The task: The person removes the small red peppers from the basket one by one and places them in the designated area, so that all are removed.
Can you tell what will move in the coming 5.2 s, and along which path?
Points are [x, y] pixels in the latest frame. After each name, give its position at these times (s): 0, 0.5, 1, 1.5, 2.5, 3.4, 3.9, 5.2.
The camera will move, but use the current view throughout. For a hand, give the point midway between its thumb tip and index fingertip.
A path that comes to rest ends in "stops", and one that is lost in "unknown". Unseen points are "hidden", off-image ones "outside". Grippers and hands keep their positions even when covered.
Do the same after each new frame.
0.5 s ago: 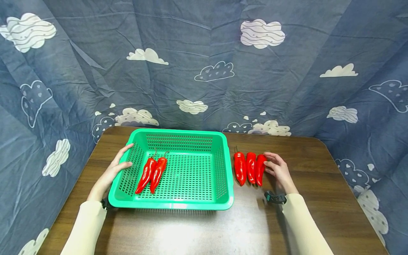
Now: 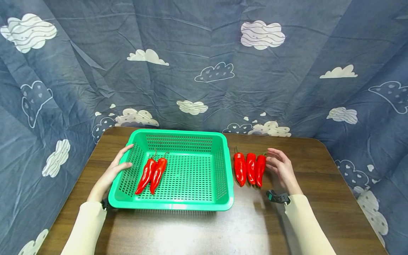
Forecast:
right hand: [272, 153] [259, 148] [243, 144] [221, 144] [193, 148] [178, 155] [173, 160] [166, 165]

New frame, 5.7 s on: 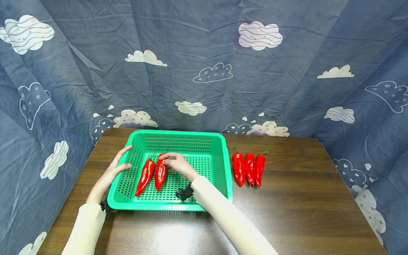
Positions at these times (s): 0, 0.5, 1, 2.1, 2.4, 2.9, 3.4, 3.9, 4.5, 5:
small red pepper: [160, 173] [170, 167] [178, 164] [200, 157] [206, 156] [214, 155] [225, 155] [234, 157] [247, 160] [256, 164]
right hand: [168, 160] [176, 155] [183, 153] [205, 146] [211, 145] [220, 144] [231, 143] [241, 146] [252, 149] [262, 152]

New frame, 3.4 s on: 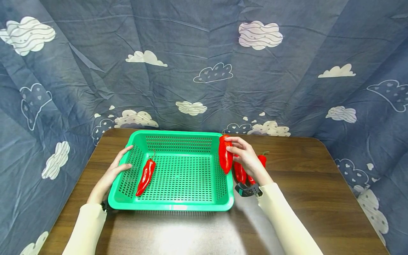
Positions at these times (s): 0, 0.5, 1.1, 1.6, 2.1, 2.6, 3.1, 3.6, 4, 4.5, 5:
small red pepper: [225, 155] [235, 157] [248, 160] [257, 164] [265, 166] [270, 169] [274, 173] [273, 173] [270, 173] stops
right hand: [232, 143] [241, 145] [252, 149] [262, 152] [269, 154] [275, 158] [278, 161] [277, 161] [276, 162] [279, 162] [282, 158]

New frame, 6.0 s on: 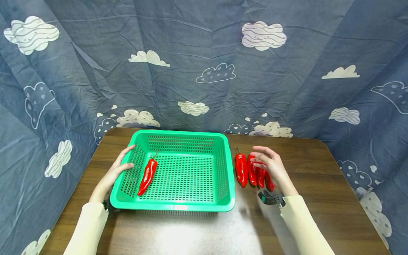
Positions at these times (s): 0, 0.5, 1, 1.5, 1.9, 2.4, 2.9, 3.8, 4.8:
right hand: [259, 151] [247, 147] [235, 144] [217, 145] [202, 148] [192, 152] [180, 155] [167, 160] [158, 166]

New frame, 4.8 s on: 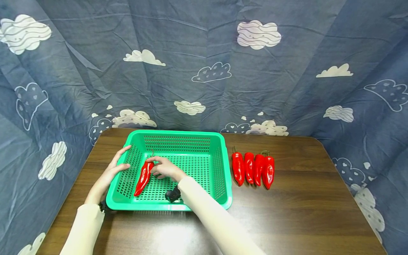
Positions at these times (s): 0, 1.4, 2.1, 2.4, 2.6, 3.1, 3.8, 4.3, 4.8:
small red pepper: [144, 178] [146, 174] [154, 168] [159, 165] [162, 164] [172, 160] [185, 156] [196, 154] [207, 153]
right hand: [155, 166] [155, 164] [161, 158] [166, 155] [169, 153] [178, 149] [191, 146] [203, 144] [212, 144]

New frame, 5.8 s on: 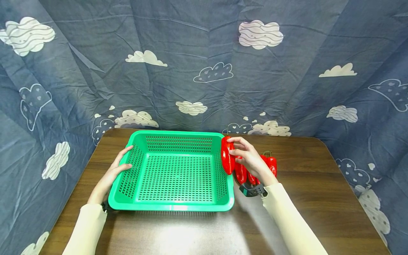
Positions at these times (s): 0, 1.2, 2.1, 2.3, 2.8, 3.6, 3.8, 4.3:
small red pepper: [228, 156] [252, 158] [270, 163] [273, 164] [280, 166] [284, 171] [284, 172] [282, 174]
right hand: [234, 146] [258, 148] [276, 152] [278, 153] [285, 155] [290, 158] stops

